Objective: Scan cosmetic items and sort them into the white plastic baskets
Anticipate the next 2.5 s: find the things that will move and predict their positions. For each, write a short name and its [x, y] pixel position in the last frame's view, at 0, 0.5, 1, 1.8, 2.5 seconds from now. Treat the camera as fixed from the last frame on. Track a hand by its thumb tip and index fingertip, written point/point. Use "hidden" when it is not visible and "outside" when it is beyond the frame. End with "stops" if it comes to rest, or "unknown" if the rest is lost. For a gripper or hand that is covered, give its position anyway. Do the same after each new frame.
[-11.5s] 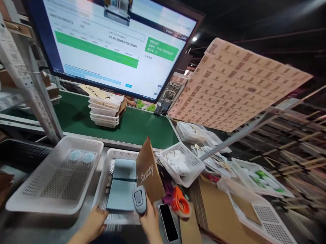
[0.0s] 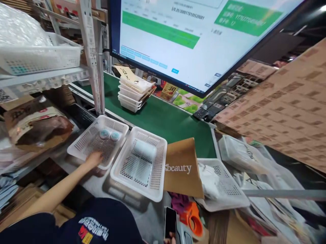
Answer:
gray handheld barcode scanner: hidden hidden [142, 172] [150, 187] [147, 175]
round light-blue cosmetic jar: [115, 136] [115, 136] [115, 136] [116, 135] [136, 151]
small white barcode slip: hidden hidden [121, 135] [144, 168] [144, 168]
left hand: [103, 155]/[103, 153] [116, 132]/[114, 132] [116, 136]/[114, 138] [119, 139]/[115, 133] [123, 143]/[121, 134]

